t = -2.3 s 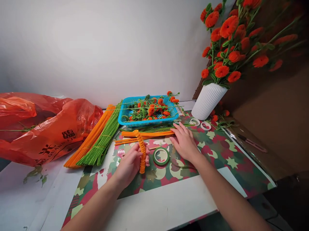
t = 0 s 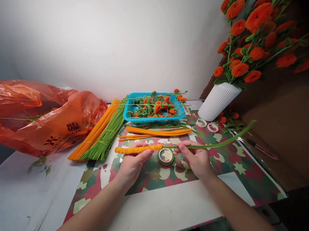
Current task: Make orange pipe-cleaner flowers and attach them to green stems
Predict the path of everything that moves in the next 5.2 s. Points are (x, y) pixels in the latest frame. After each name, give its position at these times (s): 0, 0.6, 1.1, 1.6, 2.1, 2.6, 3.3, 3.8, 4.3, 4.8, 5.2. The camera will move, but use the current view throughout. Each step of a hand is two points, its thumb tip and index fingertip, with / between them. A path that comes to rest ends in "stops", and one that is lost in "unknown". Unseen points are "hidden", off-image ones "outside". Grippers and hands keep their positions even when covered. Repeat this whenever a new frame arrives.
coiled orange pipe cleaner: (139, 150) (143, 154) (141, 153) (139, 153) (143, 154) (140, 153) (137, 152) (136, 151) (134, 154) (135, 157) (138, 156)
green pipe cleaner stem: (212, 146) (195, 148) (193, 146) (186, 145) (184, 149) (187, 148) (183, 147) (188, 149) (186, 152) (187, 152) (182, 152)
left hand: (151, 149)/(147, 145) (157, 154)/(152, 151) (156, 153)/(150, 149) (155, 152)/(148, 148) (157, 154)/(152, 150) (157, 154)/(152, 150) (155, 151)/(149, 150) (155, 152)/(150, 149) (154, 151)/(148, 150) (156, 154)/(150, 153) (158, 155)/(153, 154)
right hand: (180, 144)/(177, 146) (170, 150)/(168, 152) (172, 147)/(171, 148) (177, 144)/(176, 145) (172, 150)/(170, 150) (173, 149)/(172, 148) (177, 146)/(177, 147) (175, 148)/(178, 148) (174, 149)/(177, 152) (174, 148)/(178, 152) (169, 151)/(173, 152)

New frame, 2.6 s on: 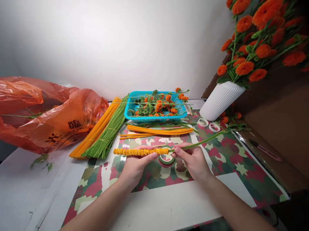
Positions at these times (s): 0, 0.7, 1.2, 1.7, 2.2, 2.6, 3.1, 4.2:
coiled orange pipe cleaner: (141, 152) (138, 150) (136, 150) (135, 152) (136, 155) (139, 155) (136, 156) (143, 151)
green pipe cleaner stem: (188, 147) (184, 146) (189, 148) (187, 152) (188, 152) (183, 151) (180, 154) (179, 154)
right hand: (174, 148)/(173, 147) (178, 145)/(178, 146) (176, 147)/(179, 148) (175, 148)/(178, 151) (175, 148)/(179, 151) (170, 151)/(174, 151) (169, 150)/(171, 151) (171, 156)/(168, 160)

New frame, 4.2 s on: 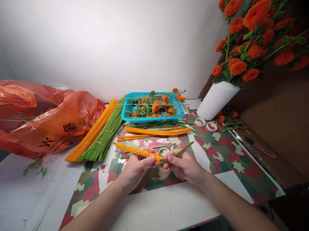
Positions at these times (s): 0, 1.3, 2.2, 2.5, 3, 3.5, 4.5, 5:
coiled orange pipe cleaner: (140, 152) (142, 146) (155, 163) (156, 166) (156, 167) (156, 163) (157, 159) (156, 150)
green pipe cleaner stem: (176, 155) (179, 152) (169, 147) (168, 147) (165, 155) (167, 148) (169, 148) (170, 140)
left hand: (156, 157)/(154, 153) (136, 139)/(136, 136) (153, 151)/(158, 149) (159, 156)/(164, 152) (157, 157)/(157, 159) (159, 152)/(158, 150) (159, 154)/(157, 143) (153, 150)/(152, 142)
right hand: (168, 157)/(165, 161) (167, 153)/(166, 154) (174, 149)/(166, 147) (174, 150)/(167, 148) (169, 156)/(164, 160) (172, 149)/(170, 150) (170, 150)/(166, 146) (171, 148)/(170, 143)

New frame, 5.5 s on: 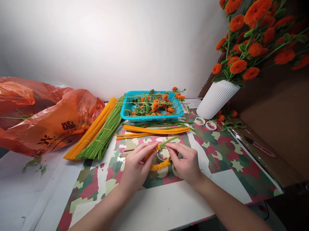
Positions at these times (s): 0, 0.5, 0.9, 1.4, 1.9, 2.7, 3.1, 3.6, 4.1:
coiled orange pipe cleaner: (156, 160) (156, 165) (155, 153) (159, 155) (156, 148) (158, 151) (159, 150) (159, 152) (159, 148)
green pipe cleaner stem: (166, 143) (166, 146) (169, 149) (168, 156) (167, 146) hidden hidden hidden (169, 145)
left hand: (154, 152)/(159, 142) (156, 155)/(162, 148) (153, 149)/(156, 142) (154, 153)/(160, 147) (153, 147)/(152, 140) (155, 151)/(157, 145) (155, 149)/(155, 144) (155, 150)/(157, 145) (155, 147)/(154, 142)
right hand: (171, 148)/(164, 147) (166, 152)/(160, 154) (169, 147)/(167, 148) (169, 148)/(165, 151) (167, 146)/(169, 144) (166, 146)/(167, 145) (166, 145)/(167, 144) (163, 150)/(166, 148) (165, 147)/(169, 145)

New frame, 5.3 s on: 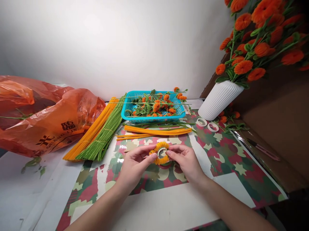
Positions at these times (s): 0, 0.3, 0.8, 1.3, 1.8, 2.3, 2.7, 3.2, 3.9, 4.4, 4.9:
green pipe cleaner stem: hidden hidden hidden (173, 148) (171, 150) (172, 148) (169, 151) (170, 147) (172, 147) (164, 157) (169, 152)
left hand: (158, 153)/(157, 147) (157, 156)/(158, 150) (154, 154)/(154, 148) (154, 152)/(153, 155) (150, 150)/(149, 155) (150, 151)/(147, 156) (146, 151)/(145, 156) (143, 146)/(140, 151) (158, 157)/(151, 159) (152, 153)/(146, 159) (144, 145)/(145, 148)
right hand: (166, 150)/(167, 149) (163, 154)/(165, 153) (166, 152)/(167, 151) (170, 149)/(171, 147) (169, 151)/(168, 149) (174, 147)/(168, 152) (170, 148)/(179, 160) (173, 144)/(182, 156) (172, 146)/(172, 154) (165, 155)/(174, 165) (166, 156)/(174, 171)

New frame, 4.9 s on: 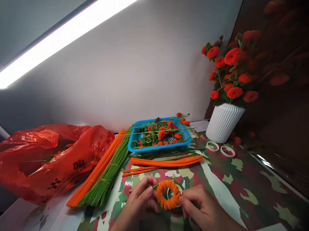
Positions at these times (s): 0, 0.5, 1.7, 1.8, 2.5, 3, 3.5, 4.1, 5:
coiled orange pipe cleaner: (168, 194) (168, 220) (171, 203) (172, 202) (168, 208) (173, 202) (170, 209) (164, 211) (176, 202)
green pipe cleaner stem: (180, 190) outside (201, 210) (200, 206) outside (202, 200) (197, 212) (202, 221) (200, 203)
left hand: (151, 182)/(153, 185) (175, 213)/(177, 210) (160, 201)/(148, 221) (156, 198)/(144, 219) (173, 199)/(175, 214) (157, 198)/(162, 187) (167, 206)/(171, 193) (172, 204)/(165, 225) (161, 197)/(151, 228)
right hand: (178, 197)/(191, 221) (177, 212)/(198, 227) (185, 192)/(198, 215) (187, 192)/(202, 212) (176, 196)/(186, 215) (187, 191)/(200, 206) (179, 196)/(190, 212) (181, 207)/(195, 217) (186, 192)/(197, 207)

